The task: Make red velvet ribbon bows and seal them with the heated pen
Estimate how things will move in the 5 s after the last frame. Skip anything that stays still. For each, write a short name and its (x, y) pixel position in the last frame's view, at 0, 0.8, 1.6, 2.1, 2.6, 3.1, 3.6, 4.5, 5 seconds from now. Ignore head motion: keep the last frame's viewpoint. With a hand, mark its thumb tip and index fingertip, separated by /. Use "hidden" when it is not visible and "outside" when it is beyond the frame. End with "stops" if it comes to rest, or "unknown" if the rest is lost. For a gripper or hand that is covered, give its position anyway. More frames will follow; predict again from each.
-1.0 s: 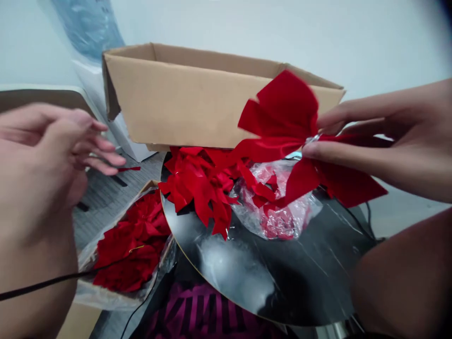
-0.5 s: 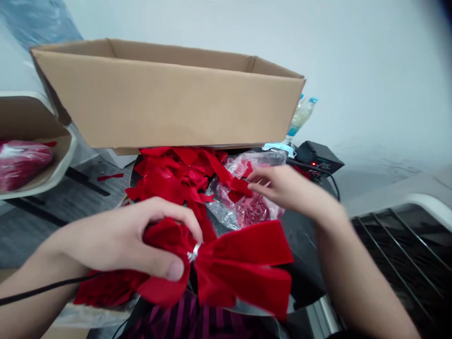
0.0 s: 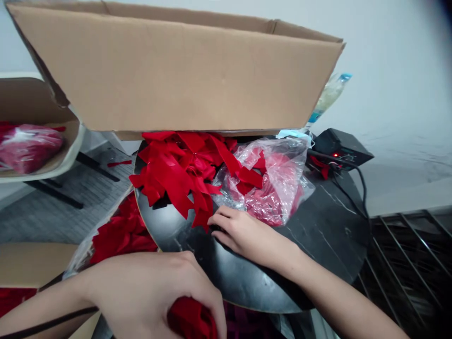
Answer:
red velvet ribbon bow: (192, 318) (229, 241) (238, 211) (238, 211) (238, 211) (238, 211) (238, 211) (238, 211) (251, 235)
short red velvet strip: (250, 177) (250, 177) (256, 174) (263, 177) (262, 174) (260, 174) (260, 180) (265, 187) (319, 203)
left hand: outside (233, 254)/(236, 243) (261, 177)/(255, 180) (263, 175)/(262, 175) (261, 187)/(264, 166) (264, 173)/(259, 165) (262, 183)/(262, 171) (262, 196)/(263, 191) (252, 233)/(257, 237)

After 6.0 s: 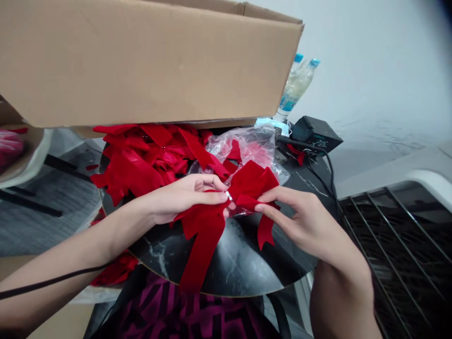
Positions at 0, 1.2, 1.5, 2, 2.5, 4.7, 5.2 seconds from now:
red velvet ribbon bow: (228, 198) (226, 194) (227, 191) (227, 192) (227, 192) (222, 210) (208, 183)
short red velvet strip: (249, 202) (232, 195) (232, 193) (232, 193) (231, 193) (222, 208) hidden
left hand: (231, 200)/(224, 196) (232, 194)/(225, 190) (232, 192)/(223, 189) (231, 191)/(225, 186) (230, 193)/(224, 187) (223, 221)/(213, 215) (210, 184)/(204, 180)
right hand: (258, 207)/(257, 210) (231, 202)/(230, 205) (234, 200)/(236, 206) stops

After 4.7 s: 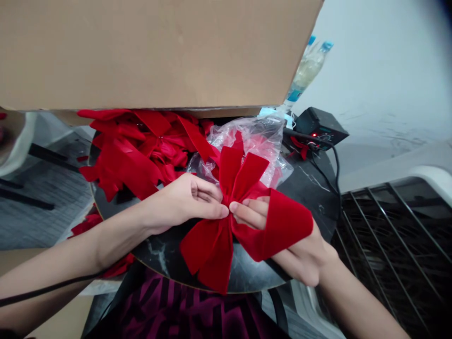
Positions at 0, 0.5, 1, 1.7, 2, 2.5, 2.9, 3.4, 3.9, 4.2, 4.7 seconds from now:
red velvet ribbon bow: (228, 207) (212, 178) (222, 191) (226, 208) (225, 207) (222, 212) (225, 212) (224, 202) (225, 183) (224, 185) (221, 174)
left hand: (230, 219)/(219, 213) (216, 179)/(208, 174) (226, 189)/(219, 189) (233, 207)/(219, 181) (233, 208)/(221, 181) (231, 221)/(230, 184) (231, 221)/(226, 183) (227, 207)/(230, 189) (223, 187)/(222, 168) (222, 187)/(221, 171) (221, 179)/(216, 156)

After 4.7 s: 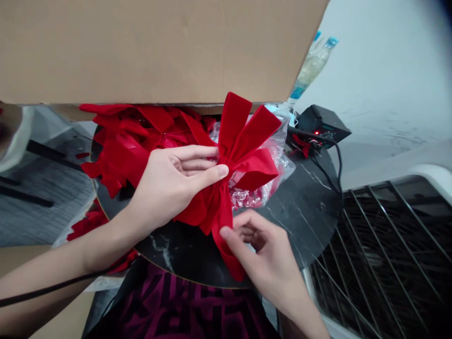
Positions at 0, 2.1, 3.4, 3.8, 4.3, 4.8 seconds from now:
red velvet ribbon bow: (227, 170) (231, 203) (235, 177) (234, 181) stops
short red velvet strip: hidden (232, 203) (235, 177) (234, 181) stops
black heated pen: (302, 133) (302, 133) (375, 132) (319, 188) (312, 191) (308, 193)
left hand: (228, 175)/(223, 151) (233, 202)/(233, 202) (235, 179)/(239, 175) (232, 184)/(239, 181) stops
right hand: (222, 235)/(228, 243) (270, 235)/(268, 228) (361, 128)/(369, 128) (286, 187)/(289, 179) (274, 190)/(277, 183) (268, 190)/(272, 182)

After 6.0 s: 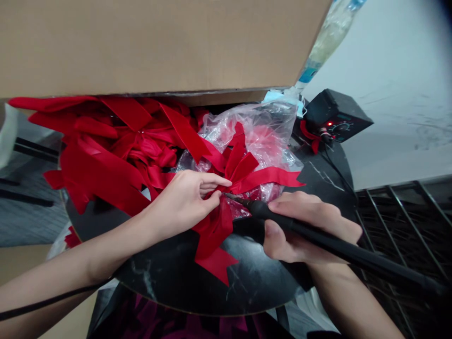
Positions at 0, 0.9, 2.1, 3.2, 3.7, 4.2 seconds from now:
red velvet ribbon bow: (226, 189) (226, 187) (233, 195) (227, 206) outside (74, 231)
short red velvet strip: (226, 189) (226, 187) (233, 195) (228, 206) outside hidden
black heated pen: (321, 239) hidden (318, 122) (312, 125) stops
left hand: (224, 196)/(234, 186) (221, 194)/(231, 183) (232, 201)/(233, 184) (221, 207)/(215, 180) outside (60, 203)/(61, 198)

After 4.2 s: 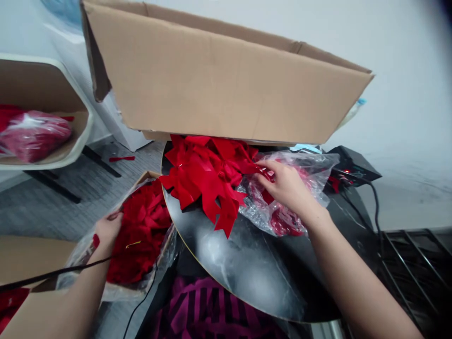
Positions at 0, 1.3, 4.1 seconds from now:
red velvet ribbon bow: hidden (235, 168) (290, 205)
right hand: (260, 174)/(256, 163) (240, 156)/(236, 151) unknown

